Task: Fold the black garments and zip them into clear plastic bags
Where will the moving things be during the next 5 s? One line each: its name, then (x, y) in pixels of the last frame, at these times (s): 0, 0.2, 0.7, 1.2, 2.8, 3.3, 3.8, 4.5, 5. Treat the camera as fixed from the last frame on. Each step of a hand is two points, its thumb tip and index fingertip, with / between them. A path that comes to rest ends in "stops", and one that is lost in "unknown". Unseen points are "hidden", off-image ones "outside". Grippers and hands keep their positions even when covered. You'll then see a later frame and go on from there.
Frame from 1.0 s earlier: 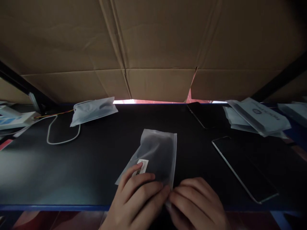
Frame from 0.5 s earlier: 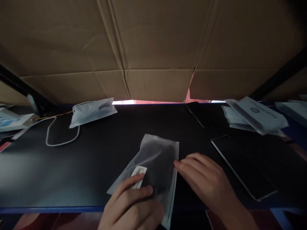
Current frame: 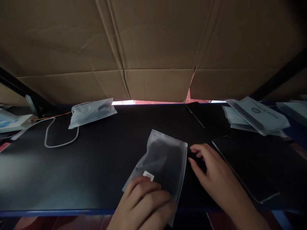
frosted zip bag with barcode label: (158, 174) (161, 173) (163, 172) (109, 157) (85, 164) stops
black garment: (163, 175) (164, 174) (164, 173) (188, 164) (152, 166) (159, 163) (153, 170) (162, 161) (156, 165)
right hand: (192, 158)/(188, 153) (184, 175)/(181, 161) (173, 170)/(167, 158) (199, 162)/(197, 152) (187, 167)/(181, 156) (191, 164)/(185, 155) (208, 161)/(197, 150) (198, 135)/(201, 124) (190, 157)/(187, 157)

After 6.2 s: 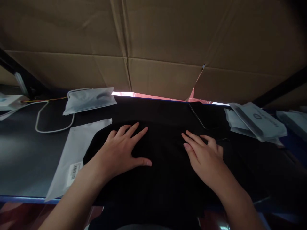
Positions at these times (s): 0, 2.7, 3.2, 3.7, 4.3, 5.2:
black garment: (158, 169) (159, 163) (149, 156) (159, 159) (167, 158) (166, 157)
left hand: (150, 160)/(147, 129) (144, 161)/(152, 145) unknown
right hand: (185, 144)/(180, 135) (191, 162)/(187, 150) (188, 167)/(189, 148) (184, 170)/(183, 151) (179, 170)/(175, 151) (194, 169)/(190, 151)

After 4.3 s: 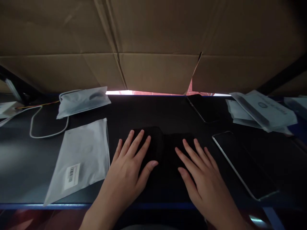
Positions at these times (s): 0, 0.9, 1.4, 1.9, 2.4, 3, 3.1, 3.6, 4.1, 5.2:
frosted zip bag with barcode label: (82, 158) (82, 158) (82, 158) (82, 158) (103, 162) (129, 158) (130, 158) (133, 154) (133, 156) (131, 144)
black garment: (166, 157) (163, 156) (166, 159) (163, 160) (172, 152) (172, 152) (172, 152) (172, 152) (172, 152) (180, 163)
left hand: (153, 159)/(152, 137) (178, 169)/(170, 168) (177, 170)/(169, 141) (141, 159)/(140, 135) (119, 163)/(119, 169) (112, 166)/(114, 170) (105, 162)/(109, 165) (124, 168)/(129, 164) (104, 153)/(110, 145) (137, 152)/(137, 156)
right hand: (179, 169)/(174, 149) (195, 167)/(190, 148) (184, 172)/(180, 149) (176, 162)/(172, 141) (177, 173)/(162, 161) (154, 180)/(144, 185) (157, 178)/(143, 183) (154, 177)/(138, 178) (151, 189)/(134, 182) (183, 168)/(178, 156)

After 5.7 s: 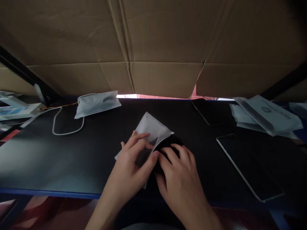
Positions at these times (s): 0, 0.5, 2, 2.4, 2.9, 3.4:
frosted zip bag with barcode label: (144, 144) (143, 142) (139, 146) (135, 152) (138, 153) (141, 157)
black garment: (164, 150) (153, 147) (140, 145) (135, 152) (138, 153) (143, 157)
left hand: (155, 151)/(154, 152) (148, 161)/(155, 143) (148, 168)/(155, 142) (132, 146)/(136, 133) (137, 155)/(138, 134) (148, 156)/(148, 135)
right hand: (160, 167)/(153, 155) (144, 174)/(138, 163) (117, 163)/(116, 142) (139, 182)/(135, 160) (132, 159)/(125, 136) (153, 169)/(144, 178)

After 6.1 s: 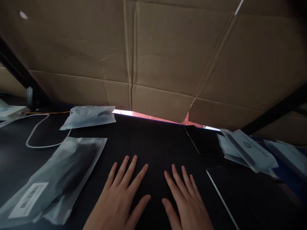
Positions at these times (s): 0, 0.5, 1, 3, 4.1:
frosted zip bag with barcode label: (60, 179) (60, 179) (116, 165) (147, 198) (71, 184)
black garment: (67, 176) (67, 176) (117, 165) (146, 199) (173, 196)
left hand: (146, 195)/(150, 166) (116, 181)/(123, 157) (117, 180)/(120, 153) (137, 225)/(145, 184) (69, 178)/(81, 161)
right hand: (164, 198)/(164, 172) (163, 198)/(163, 172) (162, 195)/(163, 171) (166, 203)/(166, 183) (190, 190)/(188, 180)

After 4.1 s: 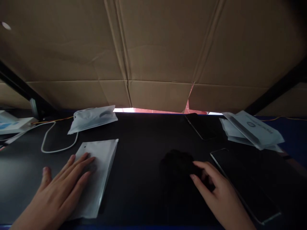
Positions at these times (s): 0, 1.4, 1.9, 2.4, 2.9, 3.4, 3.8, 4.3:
frosted zip bag with barcode label: (86, 179) (71, 174) stops
black garment: (178, 179) (155, 177) (161, 178) (156, 182) (161, 181) (162, 168) (157, 176) (157, 181)
right hand: (194, 172)/(191, 165) (194, 176)/(185, 163) (197, 175)/(189, 163) (211, 177)/(199, 164) (209, 162)/(199, 158) (200, 137)/(202, 130) (194, 171)/(191, 168) unknown

